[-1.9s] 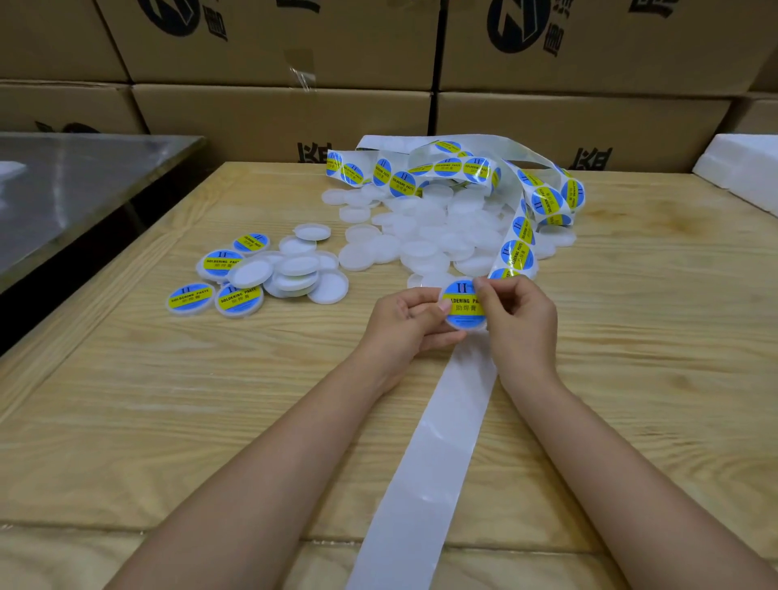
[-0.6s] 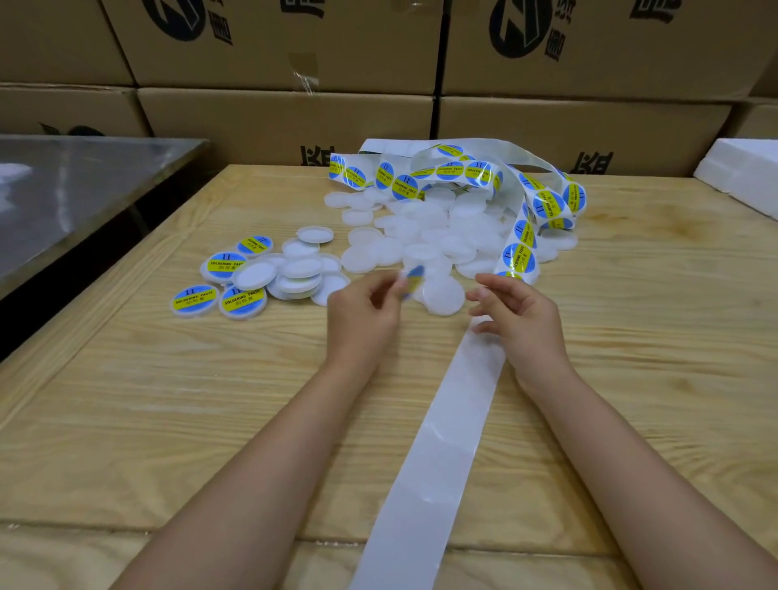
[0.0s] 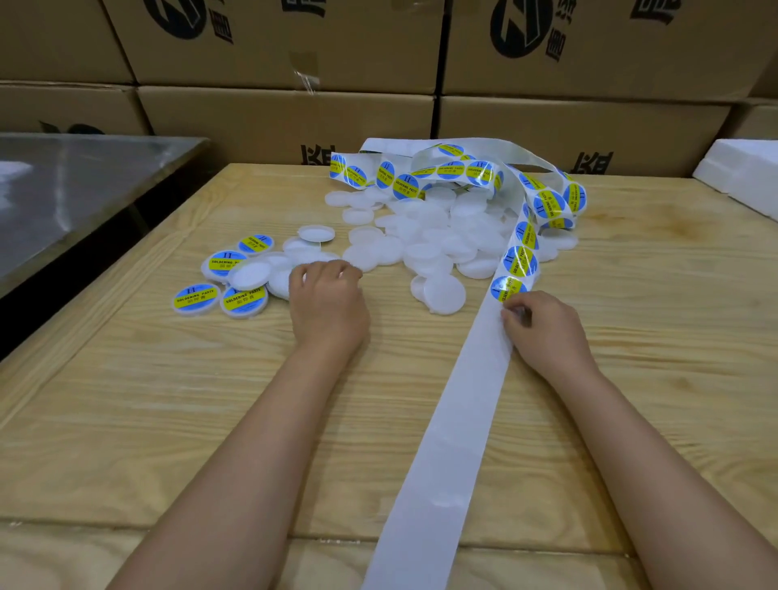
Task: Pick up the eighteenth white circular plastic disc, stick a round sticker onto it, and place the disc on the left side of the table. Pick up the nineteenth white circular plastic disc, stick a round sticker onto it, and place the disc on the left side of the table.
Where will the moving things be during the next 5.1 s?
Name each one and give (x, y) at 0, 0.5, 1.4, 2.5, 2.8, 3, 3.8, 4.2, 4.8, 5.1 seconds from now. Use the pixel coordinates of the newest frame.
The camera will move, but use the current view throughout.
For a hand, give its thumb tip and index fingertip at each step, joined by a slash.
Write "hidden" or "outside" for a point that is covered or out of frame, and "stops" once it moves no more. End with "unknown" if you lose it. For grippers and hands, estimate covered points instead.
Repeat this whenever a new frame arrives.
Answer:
white plastic disc with sticker: (375, 281) (346, 282) stops
round blue and yellow sticker: (507, 290) (518, 305) (529, 311) (520, 316) (524, 326) (542, 335) (508, 229) (496, 237) (485, 271) (468, 287)
left hand: (351, 290)/(355, 275) (516, 458)/(519, 378) (542, 452)/(533, 408) (531, 428)/(518, 387) (520, 391)/(504, 385) (506, 363)/(496, 368) (445, 307)/(434, 288) (434, 288)/(431, 277) (427, 285)/(441, 282) (434, 289)/(447, 290)
right hand: (507, 312)/(504, 305) (529, 304)/(523, 291) (523, 320)/(529, 300) (522, 307)/(531, 300) (523, 306)/(530, 322) (534, 302)/(545, 319) (479, 306)/(488, 245) (454, 321)/(484, 246) (499, 268)/(495, 266) (482, 275)/(480, 275)

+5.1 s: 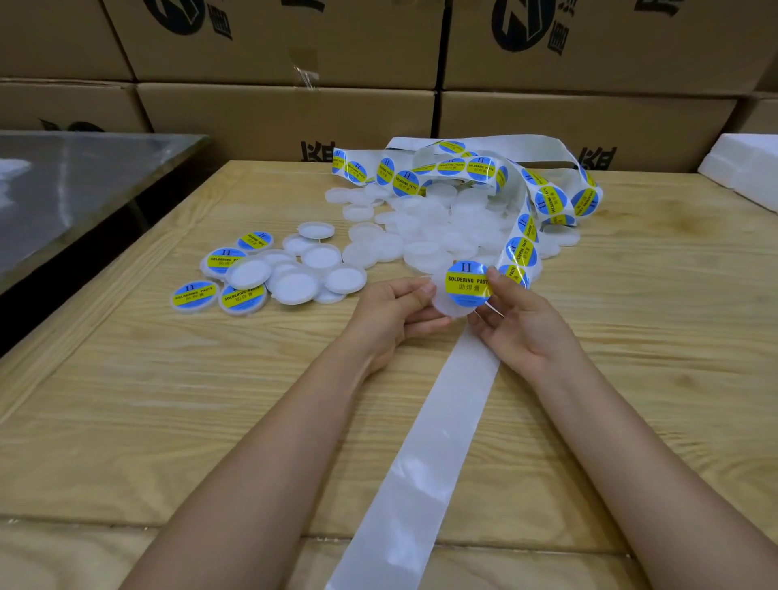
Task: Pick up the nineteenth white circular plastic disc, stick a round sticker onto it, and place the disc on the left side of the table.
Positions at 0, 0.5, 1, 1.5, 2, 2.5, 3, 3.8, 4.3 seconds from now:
white plastic disc: (455, 293) (458, 295) (457, 297) (458, 297) (468, 307) (455, 288) (452, 295) (359, 240) hidden
round blue and yellow sticker: (468, 283) (459, 295) (457, 297) (458, 297) (468, 307) (455, 288) (451, 295) (361, 242) hidden
left hand: (434, 286)/(447, 287) (437, 288)/(450, 290) (438, 288)/(449, 294) (442, 291)/(450, 295) (446, 296)/(455, 301) (428, 280)/(436, 286) (427, 281)/(441, 288) (345, 255)/(349, 231) (297, 267)/(291, 267)
right hand: (482, 272)/(480, 271) (474, 279)/(475, 277) (468, 283)/(470, 293) (470, 282)/(477, 289) (468, 274)/(484, 290) (438, 293)/(469, 274) (467, 284)/(474, 288) (507, 297)/(506, 279) (502, 308)/(506, 315)

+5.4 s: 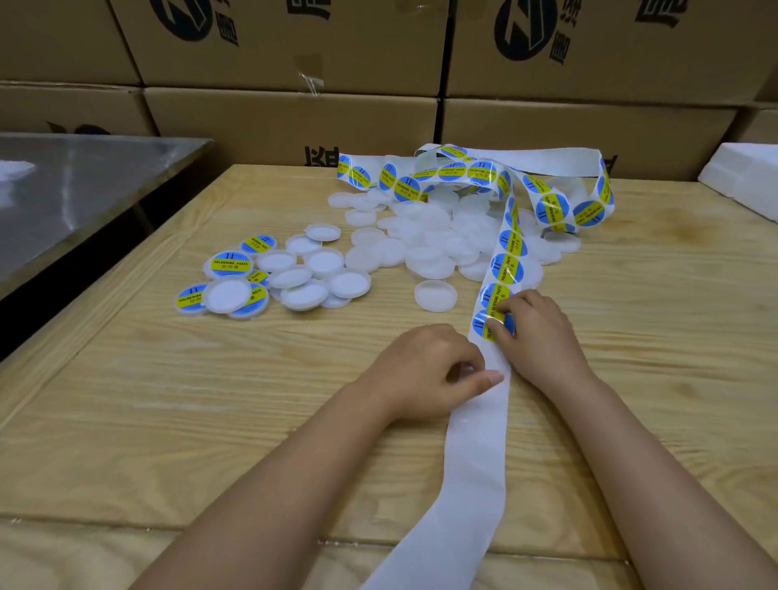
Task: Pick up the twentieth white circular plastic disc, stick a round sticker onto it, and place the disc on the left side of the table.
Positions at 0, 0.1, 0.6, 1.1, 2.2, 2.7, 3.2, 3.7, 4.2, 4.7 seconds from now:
white plastic disc: (435, 294) (435, 294) (435, 294) (435, 294) (462, 293) (447, 294) (453, 303) stops
round blue and yellow sticker: (490, 324) (490, 323) (488, 325) (493, 336) (482, 238) (472, 268) (456, 295) stops
left hand: (496, 370)/(470, 375) (495, 369)/(471, 375) (490, 364)/(468, 377) (482, 362)/(465, 373) (437, 292)/(445, 296) (424, 293)/(439, 295) (429, 297)/(443, 299) (433, 295)/(447, 300) stops
right hand: (491, 316)/(500, 305) (490, 317)/(498, 306) (499, 317)/(505, 311) (491, 289)/(514, 333) (466, 292)/(481, 247) (479, 274)/(485, 271) (471, 285)/(468, 283) (467, 289)/(466, 288) (466, 288)/(468, 303) (468, 289)/(499, 250)

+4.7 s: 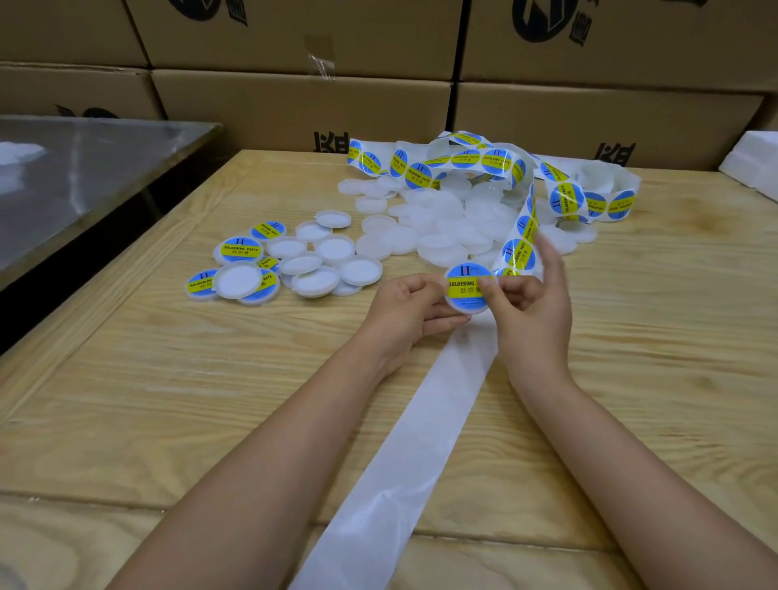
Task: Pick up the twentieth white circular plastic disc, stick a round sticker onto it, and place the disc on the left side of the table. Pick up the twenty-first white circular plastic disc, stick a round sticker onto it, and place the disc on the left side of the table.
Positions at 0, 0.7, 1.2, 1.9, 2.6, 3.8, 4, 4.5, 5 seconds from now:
white plastic disc: (468, 287) (473, 295) (455, 284) (397, 240) hidden (294, 257) stops
round blue and yellow sticker: (468, 287) (473, 295) (455, 284) (399, 240) hidden hidden hidden hidden hidden
round blue and yellow sticker: hidden hidden hidden (501, 283) (497, 298) (489, 314) (489, 313) (490, 323) (507, 328)
left hand: (448, 281)/(458, 286) (451, 290)/(459, 291) (431, 272)/(448, 275) (385, 240)/(393, 240) (310, 245)/(310, 230) (482, 345)/(470, 348) (481, 343)/(469, 348) (478, 336)/(464, 346) (459, 280)/(448, 276)
right hand: (484, 277)/(516, 237) (454, 281)/(484, 280) (467, 280)/(475, 273) (514, 275)/(507, 261) (495, 305)/(496, 313) (495, 309)/(498, 294) (496, 312)/(498, 297) (491, 285)/(509, 319) (509, 279)/(513, 313)

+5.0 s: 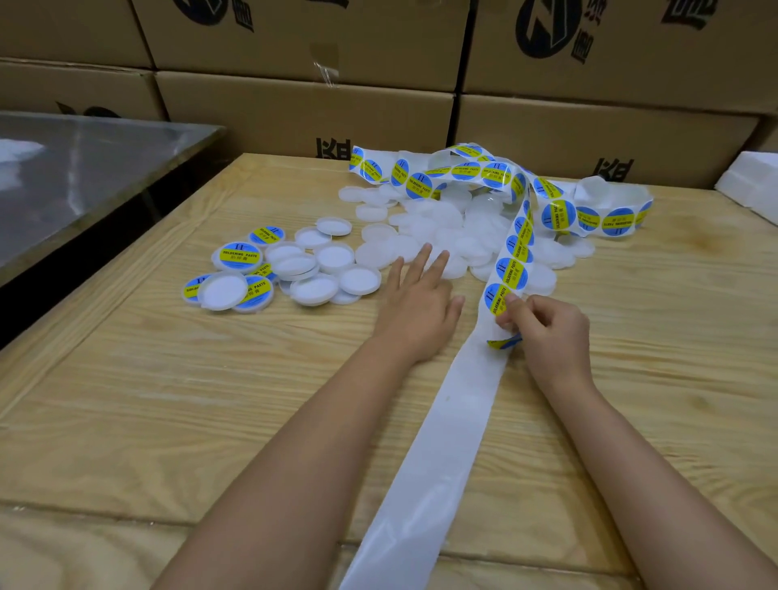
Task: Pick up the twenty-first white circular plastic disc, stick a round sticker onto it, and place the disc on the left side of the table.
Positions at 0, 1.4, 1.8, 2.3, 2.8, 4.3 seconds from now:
white plastic disc: hidden (464, 301) (460, 307) (464, 308) (465, 307) (475, 317)
round blue and yellow sticker: (504, 342) (497, 244) (486, 289) (465, 306) (465, 307) (475, 317)
left hand: (458, 293)/(446, 288) (440, 292)/(458, 298) (434, 296)/(454, 300) (439, 295)/(460, 297) (449, 294)/(456, 298) (460, 304)/(462, 310)
right hand: (508, 294)/(511, 327) (481, 288)/(501, 253) (499, 285)/(492, 279) (480, 296)/(481, 294) (481, 296)/(478, 293) (462, 292)/(484, 305)

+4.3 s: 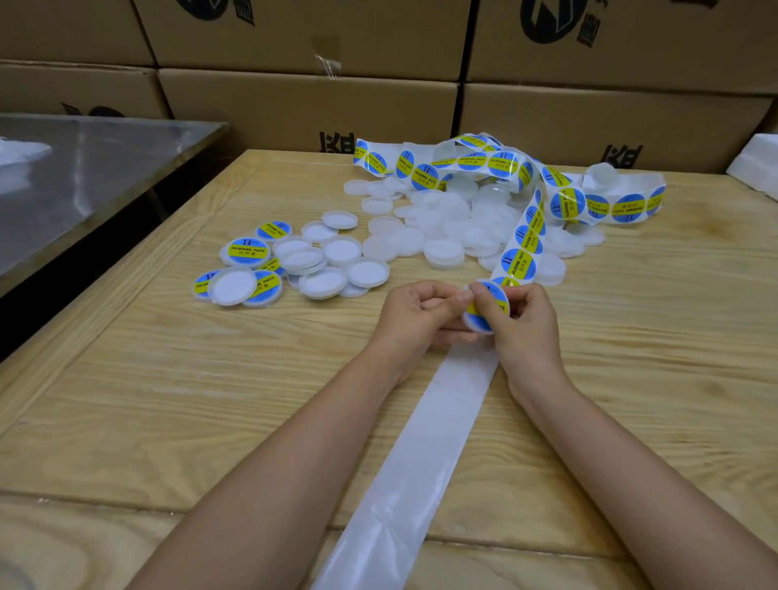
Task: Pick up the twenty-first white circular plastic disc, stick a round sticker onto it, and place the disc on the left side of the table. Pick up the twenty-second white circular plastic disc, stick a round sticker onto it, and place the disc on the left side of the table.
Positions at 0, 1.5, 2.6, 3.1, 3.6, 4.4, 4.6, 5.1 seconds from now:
white plastic disc: (485, 307) (300, 247) (302, 254) stops
white plastic disc: (444, 249) (444, 249) (444, 249) (444, 249) (444, 249) (444, 249) (447, 251) (440, 269)
round blue and yellow sticker: hidden (502, 294) (490, 317) (486, 318) (474, 324) (487, 294) (488, 292) (508, 248)
left hand: (470, 294)/(472, 301) (307, 245)/(303, 235) (482, 353)/(479, 307) (477, 360)/(481, 282) (486, 348)/(467, 267) (424, 274)/(441, 243) (426, 268)/(434, 262) (423, 281)/(423, 275)
right hand: (471, 282)/(494, 295) (490, 304)/(492, 287) (482, 319)/(494, 301) (480, 319)/(490, 303) (483, 310)/(486, 316) (508, 287)/(504, 286) (509, 286)/(505, 285) (514, 278)/(520, 253)

